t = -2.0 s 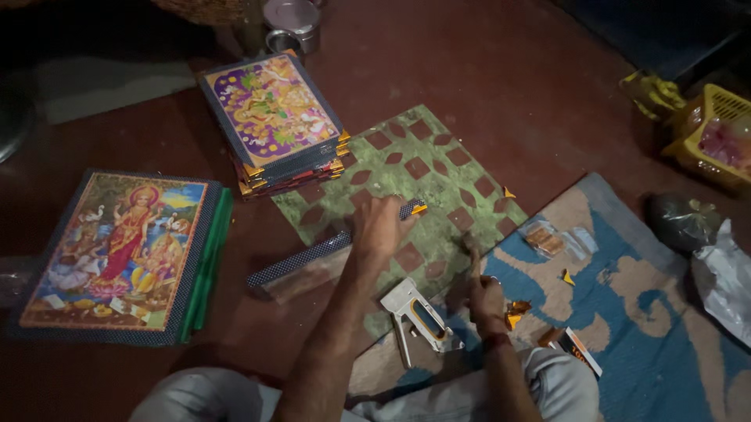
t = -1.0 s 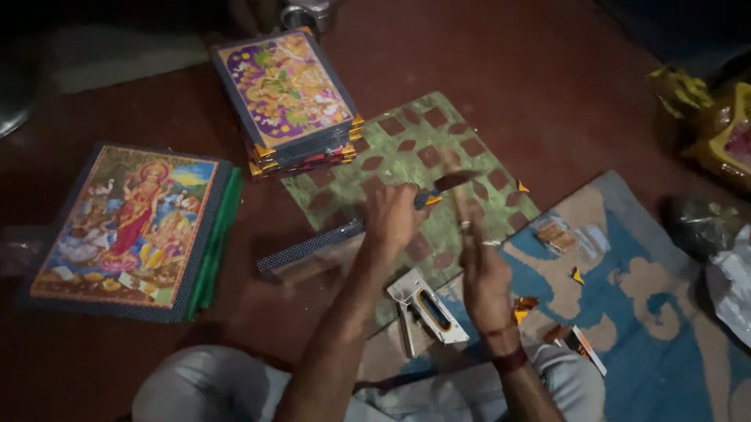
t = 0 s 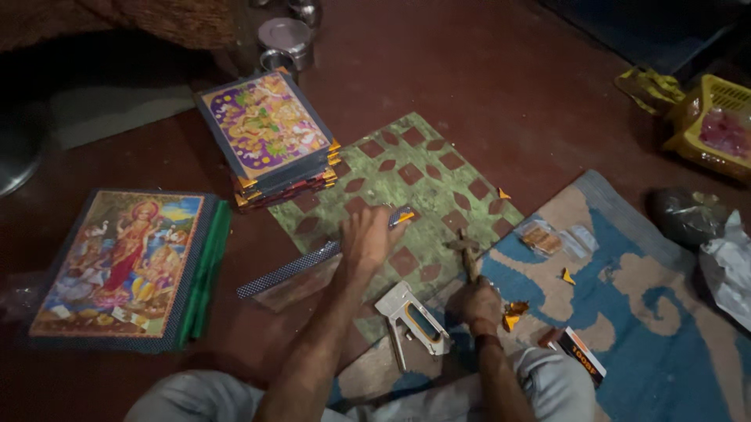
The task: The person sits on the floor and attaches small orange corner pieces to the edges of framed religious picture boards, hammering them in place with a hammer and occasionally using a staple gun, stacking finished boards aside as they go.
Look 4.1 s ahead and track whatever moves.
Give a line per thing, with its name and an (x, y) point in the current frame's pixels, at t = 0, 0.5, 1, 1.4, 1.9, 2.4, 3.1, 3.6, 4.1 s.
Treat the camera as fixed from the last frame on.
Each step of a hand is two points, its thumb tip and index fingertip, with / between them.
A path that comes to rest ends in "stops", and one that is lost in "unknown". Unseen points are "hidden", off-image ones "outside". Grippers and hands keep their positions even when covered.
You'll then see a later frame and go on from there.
picture board with dotted dark border: (319, 265) (354, 220) (349, 196) (349, 175) (366, 169) (385, 168) (395, 164) (402, 159) (398, 153)
wooden-handled hammer: (471, 265) (457, 259) (457, 259) (457, 259) (457, 259) (457, 259) (457, 259) (462, 217) (481, 188)
silver staple gun: (412, 321) (398, 314) (404, 290) (366, 223) (342, 188) (339, 169) (418, 255) (429, 261) (429, 261)
left hand: (408, 222)/(391, 211) (310, 200)/(303, 184) (321, 211)/(314, 191) (332, 202)/(321, 185) (347, 199)/(340, 179) (365, 201)/(358, 181) (374, 192)/(367, 174) (372, 191)/(370, 179) (373, 184)/(365, 165)
right hand: (470, 279)/(478, 274) (379, 340)/(396, 319) (420, 286)/(415, 290) (403, 236)/(409, 252) (382, 200)/(407, 227) (375, 192)/(405, 206) (425, 262)/(440, 261) (445, 238)/(462, 233) (482, 208)/(468, 216)

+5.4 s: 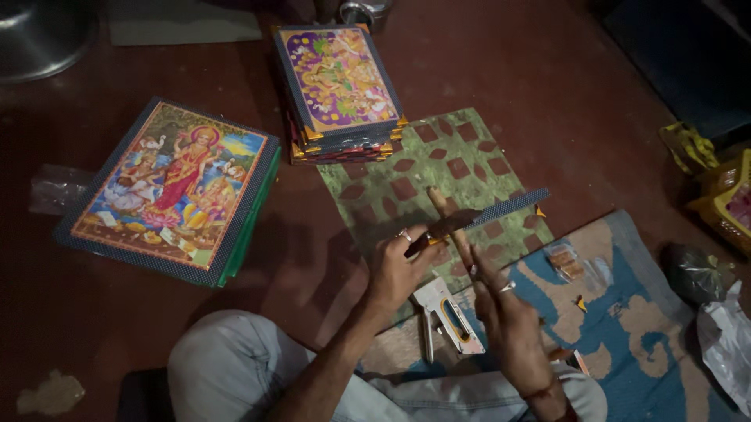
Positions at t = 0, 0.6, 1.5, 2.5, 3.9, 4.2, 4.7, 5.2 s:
picture board with dotted dark border: (479, 219) (482, 225) (485, 225) (380, 220) (311, 254) (324, 246) (355, 244) (359, 245)
wooden-handled hammer: (461, 244) (466, 268) (565, 273) (482, 281) stops
orange corner piece: (540, 212) (540, 212) (540, 212) (540, 212) hidden (485, 195) (430, 218) (428, 218)
left hand: (443, 246)/(434, 232) (443, 248)/(443, 233) (441, 250)/(435, 232) (327, 188)/(332, 180) (255, 235)/(245, 216) (263, 242)/(254, 220) (292, 240)/(290, 217) (335, 247)/(329, 218)
right hand: (481, 294)/(486, 250) (493, 313)/(490, 274) (553, 294)/(555, 283) (428, 285)/(436, 267) (516, 211)/(516, 210) (498, 212)/(494, 200) (439, 224)/(439, 205) (430, 226)/(429, 206)

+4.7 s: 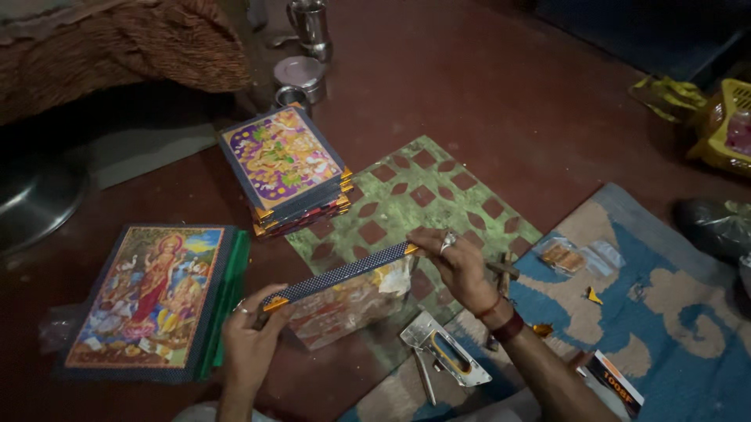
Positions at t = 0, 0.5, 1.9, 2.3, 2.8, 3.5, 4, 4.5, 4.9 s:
picture board with dotted dark border: (346, 295) (351, 295) (340, 301) (345, 298) (351, 295) (362, 294) (352, 294) (345, 292) (339, 296)
silver staple gun: (444, 352) (444, 352) (429, 349) (454, 300) (425, 284) (436, 257) (470, 299) (436, 329) (443, 337)
orange corner piece: (411, 249) (416, 249) (417, 244) (421, 242) hidden hidden (416, 227) (416, 233) (412, 238)
left hand: (288, 308)/(282, 286) (324, 305)/(311, 278) (416, 254)/(404, 245) (418, 256)/(406, 250) (423, 252)/(412, 248) (412, 245)/(410, 238) (417, 235)/(407, 237) (416, 242)/(401, 243) (413, 251)/(397, 243)
right hand: (420, 253)/(413, 234) (418, 256)/(412, 236) (429, 342)/(431, 349) (486, 286)/(494, 312) (444, 257)/(479, 280) (453, 256)/(446, 229) (471, 295)/(489, 300) (449, 311)/(467, 312) (491, 281)/(498, 285)

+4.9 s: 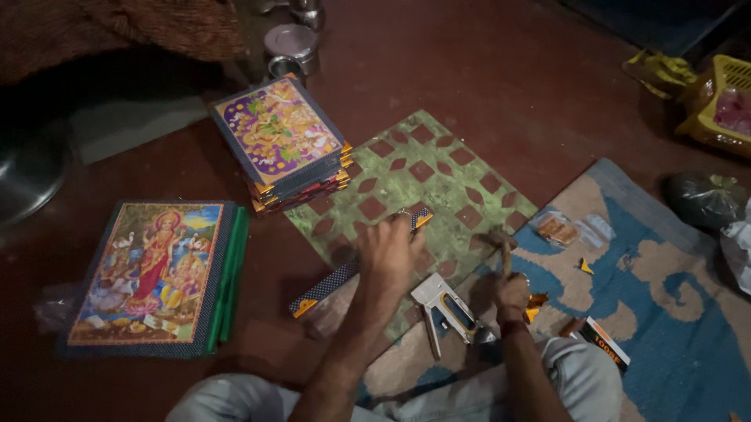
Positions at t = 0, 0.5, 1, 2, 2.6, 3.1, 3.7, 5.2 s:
picture board with dotted dark border: (350, 279) (351, 282) (353, 284) (352, 285) (354, 285) (346, 281) (385, 241) (390, 238)
wooden-handled hammer: (506, 260) (447, 235) (458, 231) (456, 229) (493, 231) (501, 253) (490, 255) (490, 255)
silver staple gun: (447, 312) (447, 312) (447, 312) (447, 312) (447, 312) (447, 312) (447, 312) (342, 330)
orange corner piece: (422, 220) (424, 222) (426, 224) (424, 224) (424, 228) (408, 223) (327, 252) hidden
left hand: (423, 233)/(406, 225) (425, 240)/(410, 218) (427, 238)/(411, 233) (423, 240)/(411, 229) (421, 242)/(407, 235) (421, 226)/(398, 219) (333, 254)/(327, 241) (363, 281)/(355, 258)
right hand: (493, 260)/(499, 264) (481, 271)/(478, 243) (481, 268)/(481, 242) (473, 267)/(473, 242) (500, 260)/(493, 247) (494, 262)/(503, 254) (471, 301)/(477, 300) (389, 303)/(420, 316)

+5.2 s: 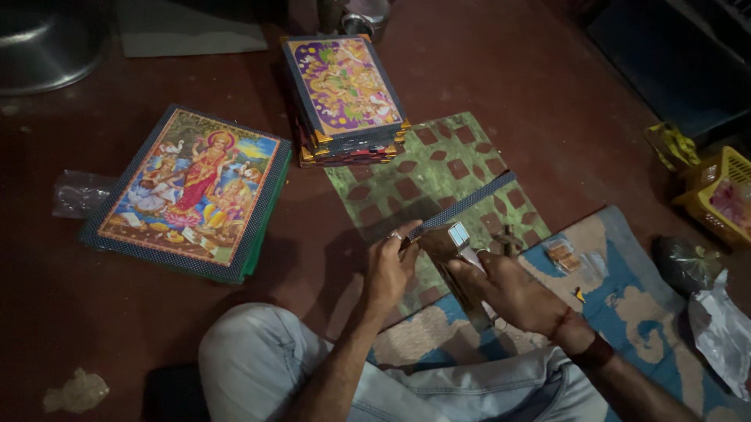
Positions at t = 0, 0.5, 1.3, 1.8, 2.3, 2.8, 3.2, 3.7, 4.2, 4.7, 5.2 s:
picture board with dotted dark border: (458, 211) (459, 212) (463, 209) (462, 208) (460, 204) (463, 200) (464, 201) (465, 200) (455, 203) (432, 232) (443, 237)
wooden-handled hammer: (508, 244) (508, 244) (508, 244) (514, 257) (497, 243) (444, 230) (452, 231) (445, 229) (534, 257) (507, 264) (507, 264)
silver staple gun: (460, 270) (447, 256) (453, 305) stops
orange corner piece: hidden hidden (408, 237) (407, 237) (409, 232) (411, 232) (412, 230) (407, 230) (402, 227) (363, 228) (383, 222)
left hand: (418, 244)/(418, 220) (408, 246)/(411, 223) (415, 239)/(408, 220) (415, 241)/(408, 221) (419, 234)/(413, 215) (420, 234)/(414, 220) (414, 233)/(410, 217) (414, 232)/(407, 216) (409, 231)/(402, 215) (372, 232)/(371, 214) (395, 231)/(398, 209)
right hand: (458, 266)/(474, 287) (438, 260)/(461, 265) (445, 308)/(459, 301) (499, 264)/(517, 267) (496, 275)/(488, 271) (456, 268)/(454, 254) (461, 267)/(458, 249) (460, 261)/(457, 245) (526, 262)/(527, 259) (506, 271)/(506, 271) (580, 298)/(585, 289)

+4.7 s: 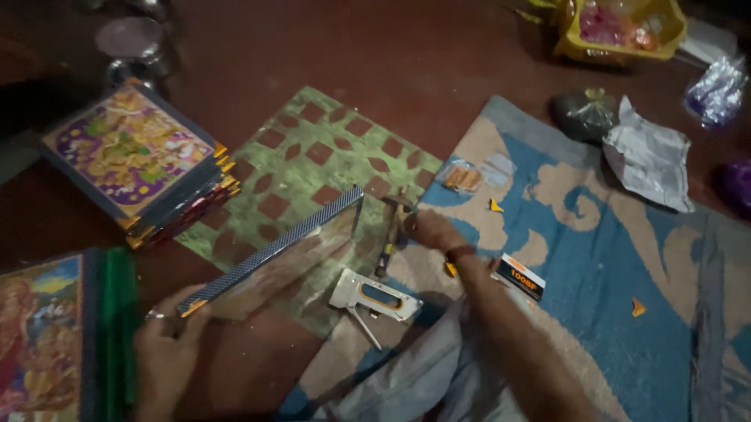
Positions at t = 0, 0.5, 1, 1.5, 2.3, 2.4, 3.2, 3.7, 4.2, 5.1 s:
picture board with dotted dark border: (282, 260) (289, 262) (299, 252) (289, 253) (285, 259) (282, 261) (280, 260) (275, 256) stops
silver staple gun: (373, 302) (373, 302) (373, 302) (373, 302) (373, 302) (373, 302) (375, 297) (395, 256) (394, 212) (398, 205)
orange corner piece: (194, 308) (198, 298) (202, 288) (196, 289) (197, 299) (195, 297) (211, 303) (209, 293) (216, 292) (215, 286)
orange corner piece: (495, 206) (498, 205) (494, 205) (375, 207) (369, 209) (367, 208) (356, 188) (351, 184) hidden hidden
left hand: (206, 307)/(198, 287) (222, 295)/(212, 272) (298, 258)/(287, 231) (336, 235)/(328, 215) (366, 220)/(350, 208) (364, 220)/(350, 209) (358, 197)/(347, 198) (355, 191)/(342, 192) (342, 189)/(342, 192) (348, 186)/(341, 187)
right hand: (409, 231)/(412, 229) (495, 211)/(496, 199) (495, 203)/(491, 196) (388, 213)/(385, 199) (376, 212)/(369, 196) (374, 212)/(370, 194) (353, 332)/(364, 291) (403, 257)/(396, 254) (374, 195)/(411, 216) (389, 189)/(405, 199)

